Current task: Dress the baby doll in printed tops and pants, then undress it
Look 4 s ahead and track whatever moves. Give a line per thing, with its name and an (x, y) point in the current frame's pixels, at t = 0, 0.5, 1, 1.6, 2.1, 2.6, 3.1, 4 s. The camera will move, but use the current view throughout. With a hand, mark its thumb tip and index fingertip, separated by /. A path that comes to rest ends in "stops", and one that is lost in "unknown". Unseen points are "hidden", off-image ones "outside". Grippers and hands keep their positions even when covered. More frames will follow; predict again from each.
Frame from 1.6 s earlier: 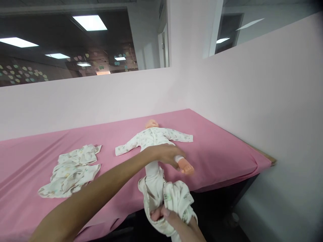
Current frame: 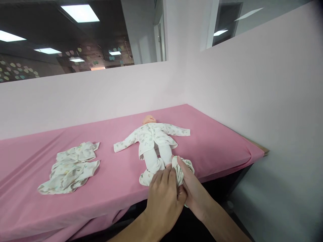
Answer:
white printed baby pants: (177, 173) (170, 169) (171, 170) (168, 158) (167, 160) (162, 163) (158, 168) (160, 159)
left hand: (175, 186)/(176, 169) (169, 180)/(175, 170) (164, 170)/(170, 165) (163, 155)/(171, 148) (161, 170)/(165, 154) (145, 174)/(147, 170) (145, 172)/(137, 172) (143, 154)/(142, 152)
right hand: (176, 160)/(166, 161) (179, 161)/(172, 163) (179, 178)/(170, 170) (178, 170)/(175, 166) (176, 161)/(176, 158) (178, 142)/(174, 144) (174, 156)/(171, 158) (170, 143)/(169, 148)

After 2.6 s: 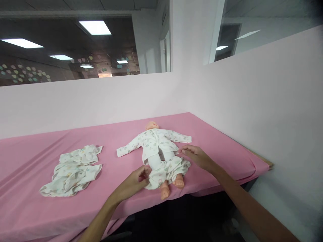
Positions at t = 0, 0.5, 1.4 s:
left hand: (149, 181)/(152, 178) (149, 179)/(142, 179) (148, 161)/(146, 159)
right hand: (183, 150)/(179, 152) (179, 164)/(176, 166) (174, 151)/(173, 156)

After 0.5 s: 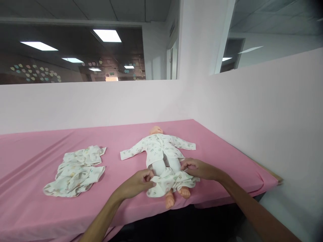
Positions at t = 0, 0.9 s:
white printed baby pants: (170, 181) (170, 173)
left hand: (157, 184)/(149, 183) (154, 164)/(152, 163)
right hand: (186, 170)/(182, 172) (180, 157)/(179, 161)

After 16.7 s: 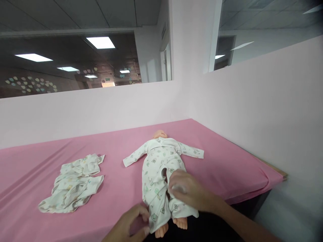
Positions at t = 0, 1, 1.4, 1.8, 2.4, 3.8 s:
left hand: (149, 227)/(148, 226) (149, 147)/(147, 151) (141, 162)/(142, 165) (142, 160)/(142, 163) (147, 149)/(146, 152) (158, 141)/(159, 138)
right hand: (173, 189)/(172, 193) (177, 146)/(174, 146) (180, 156)/(178, 152) (186, 157)/(187, 161) (177, 148)/(175, 153) (163, 137)/(163, 139)

